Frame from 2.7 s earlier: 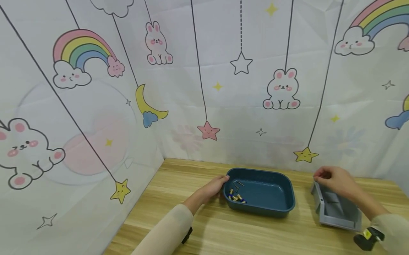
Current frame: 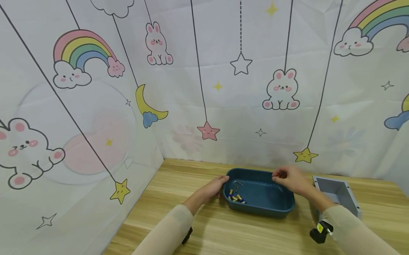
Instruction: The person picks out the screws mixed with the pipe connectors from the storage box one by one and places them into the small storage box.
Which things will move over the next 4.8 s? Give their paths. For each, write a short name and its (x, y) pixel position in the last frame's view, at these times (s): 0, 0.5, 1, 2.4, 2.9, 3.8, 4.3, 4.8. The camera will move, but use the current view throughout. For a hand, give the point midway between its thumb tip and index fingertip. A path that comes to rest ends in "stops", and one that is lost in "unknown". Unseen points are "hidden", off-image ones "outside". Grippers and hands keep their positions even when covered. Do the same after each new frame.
right hand: (267, 177) (260, 178) (251, 180) (241, 182) (235, 184) (232, 186) stops

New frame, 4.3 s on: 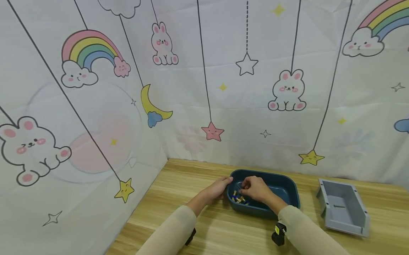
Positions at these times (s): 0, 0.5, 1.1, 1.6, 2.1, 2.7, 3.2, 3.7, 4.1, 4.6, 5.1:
small metal screw: (241, 191) (241, 191) (243, 190) (244, 192) (245, 193) (246, 195) (249, 193) (253, 190) (257, 189) (264, 188) (269, 185)
right hand: (236, 189) (236, 190) (240, 190) (241, 190) (243, 193) (244, 193) (248, 192) (252, 189) (256, 188) (262, 187) (267, 185)

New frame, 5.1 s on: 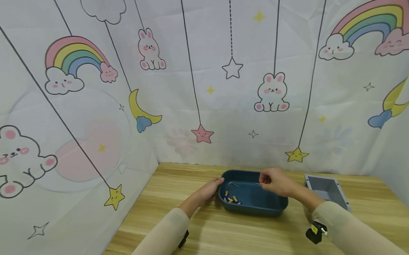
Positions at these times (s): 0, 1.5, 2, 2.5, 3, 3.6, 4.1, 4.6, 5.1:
small metal screw: (258, 183) (284, 174) (290, 173) (299, 171) (305, 172) (311, 175) (315, 177) (316, 198) (316, 198)
right hand: (256, 183) (279, 175) (287, 173) (295, 172) (300, 173) (306, 175) (310, 176) (311, 177) (306, 176)

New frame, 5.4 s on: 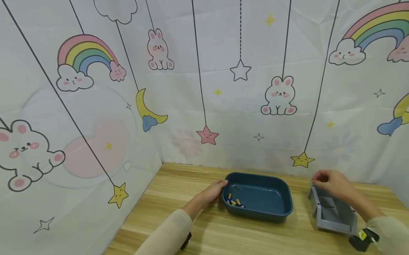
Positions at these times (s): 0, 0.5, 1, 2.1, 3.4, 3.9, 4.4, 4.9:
right hand: (306, 181) (294, 181) (285, 179) (269, 180) (256, 182) (249, 183) (243, 184) (238, 185)

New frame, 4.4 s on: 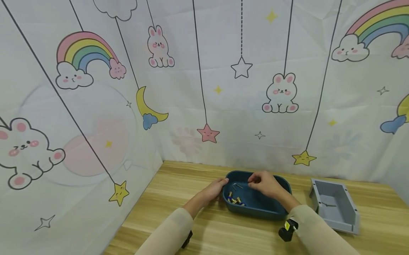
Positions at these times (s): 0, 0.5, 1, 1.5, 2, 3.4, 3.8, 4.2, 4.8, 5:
right hand: (244, 183) (238, 184) (236, 183) (236, 185) (236, 187) (237, 190) stops

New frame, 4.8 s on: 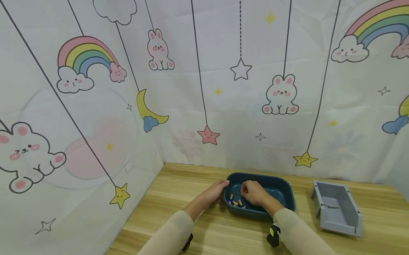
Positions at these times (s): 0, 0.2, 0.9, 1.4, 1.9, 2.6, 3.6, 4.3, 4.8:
small metal screw: (238, 193) (239, 194) (239, 194) (239, 192) (240, 192) (240, 191) (255, 196) (266, 197) (271, 198)
right hand: (238, 192) (238, 192) (237, 194) (238, 193) (238, 191) (239, 191) (254, 195) (263, 196) (268, 198)

